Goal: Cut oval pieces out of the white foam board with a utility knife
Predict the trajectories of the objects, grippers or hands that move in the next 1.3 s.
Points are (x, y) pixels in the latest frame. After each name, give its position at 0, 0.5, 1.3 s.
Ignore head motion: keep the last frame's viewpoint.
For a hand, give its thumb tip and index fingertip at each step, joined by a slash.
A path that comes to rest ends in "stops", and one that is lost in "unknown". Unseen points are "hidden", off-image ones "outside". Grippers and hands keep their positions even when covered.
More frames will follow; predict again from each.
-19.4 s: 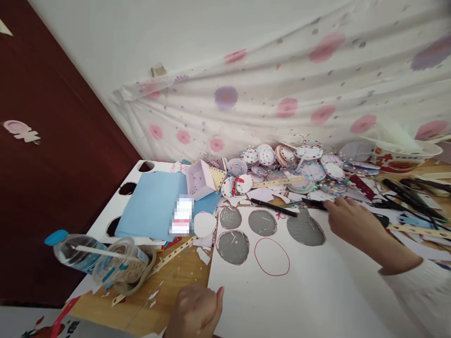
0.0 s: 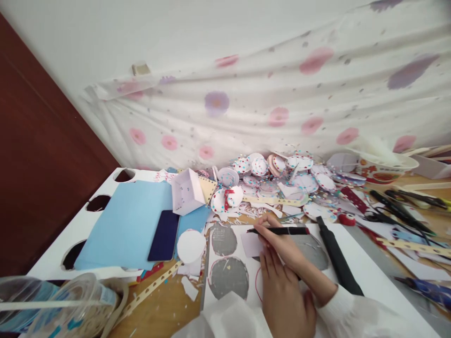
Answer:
black marker with red ink: (280, 231) (270, 233) (277, 228)
left hand: (315, 293)/(285, 256) (313, 288)/(301, 261) (310, 287)/(289, 263)

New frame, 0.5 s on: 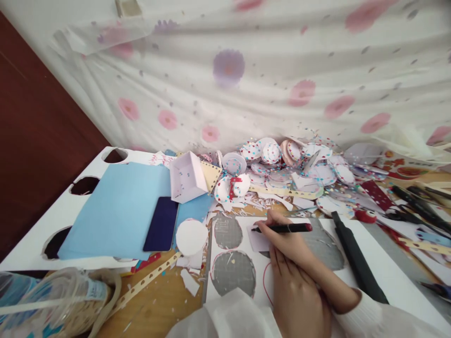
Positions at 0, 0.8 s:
black marker with red ink: (283, 228) (294, 224)
left hand: (328, 289)/(314, 260) (326, 289)/(300, 260)
right hand: (258, 222)/(271, 231) (268, 214)/(270, 216)

